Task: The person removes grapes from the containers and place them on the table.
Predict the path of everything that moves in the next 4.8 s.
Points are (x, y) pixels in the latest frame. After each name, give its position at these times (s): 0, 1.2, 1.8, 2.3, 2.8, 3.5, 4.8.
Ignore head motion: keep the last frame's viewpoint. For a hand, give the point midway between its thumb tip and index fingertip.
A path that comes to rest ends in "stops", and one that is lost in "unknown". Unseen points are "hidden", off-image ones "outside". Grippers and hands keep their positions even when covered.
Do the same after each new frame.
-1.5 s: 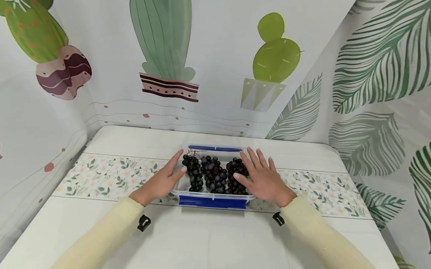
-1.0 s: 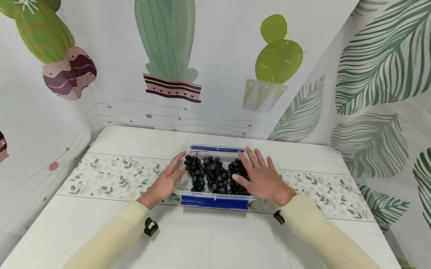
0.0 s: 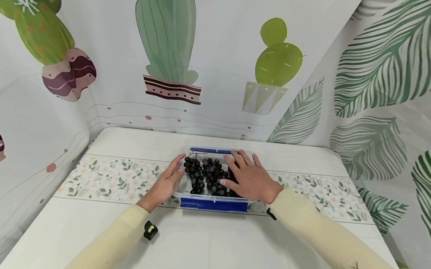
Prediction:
right hand: (225, 170) (208, 170) (207, 168) (206, 170) (206, 167) (203, 171) (203, 167)

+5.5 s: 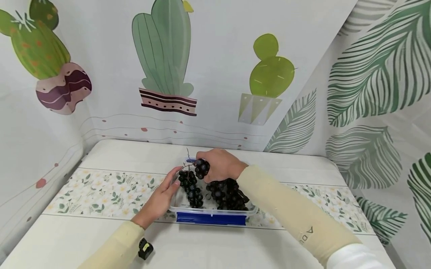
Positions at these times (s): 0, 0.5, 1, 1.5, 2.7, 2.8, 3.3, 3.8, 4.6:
large dark purple grape bunch: (215, 183) (217, 182) (219, 178) (219, 177) (225, 171) (226, 171) (236, 173) (244, 172) (262, 169)
right hand: (201, 171) (202, 171) (203, 166) (203, 165) (212, 163) (213, 164) (223, 164) (231, 163) (248, 160)

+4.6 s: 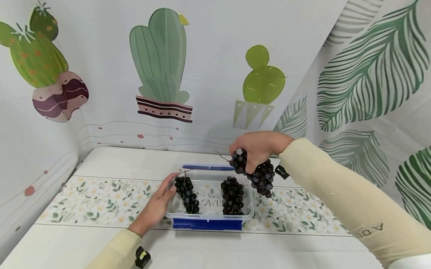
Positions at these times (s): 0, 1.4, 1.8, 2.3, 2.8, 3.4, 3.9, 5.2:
large dark purple grape bunch: (256, 173) (279, 181) (285, 182) (294, 183) (302, 185) (304, 185) (299, 189) (287, 191)
right hand: (243, 164) (265, 170) (270, 171) (278, 174) (289, 174) (297, 180) (292, 185) (276, 190)

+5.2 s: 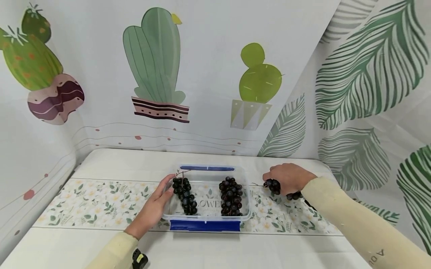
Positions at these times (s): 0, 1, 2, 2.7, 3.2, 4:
large dark purple grape bunch: (286, 191) (279, 194) (278, 195) (280, 190) stops
right hand: (275, 190) (268, 193) (266, 191) (258, 183) (256, 177) unknown

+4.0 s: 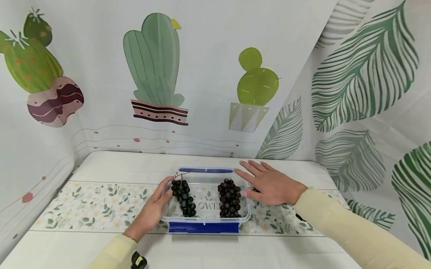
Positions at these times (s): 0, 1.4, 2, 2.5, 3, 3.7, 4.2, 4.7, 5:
compact dark red-black grape bunch: (229, 198) (225, 202) (224, 203) (218, 201) (220, 201) (217, 204) (214, 205) (212, 204) (212, 202)

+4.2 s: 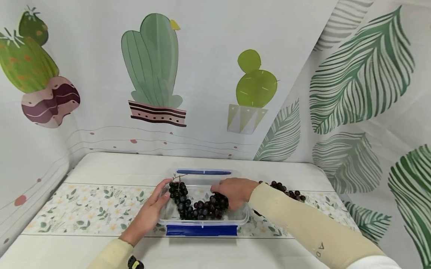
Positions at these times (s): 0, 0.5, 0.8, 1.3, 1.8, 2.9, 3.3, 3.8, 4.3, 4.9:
compact dark red-black grape bunch: (211, 207) (210, 207) (210, 204) (211, 199) (217, 196) (225, 187) (226, 186) (225, 185) stops
right hand: (222, 202) (220, 202) (215, 201) (217, 198) (222, 191) (231, 183) (233, 181) (231, 180) (229, 181) (227, 180)

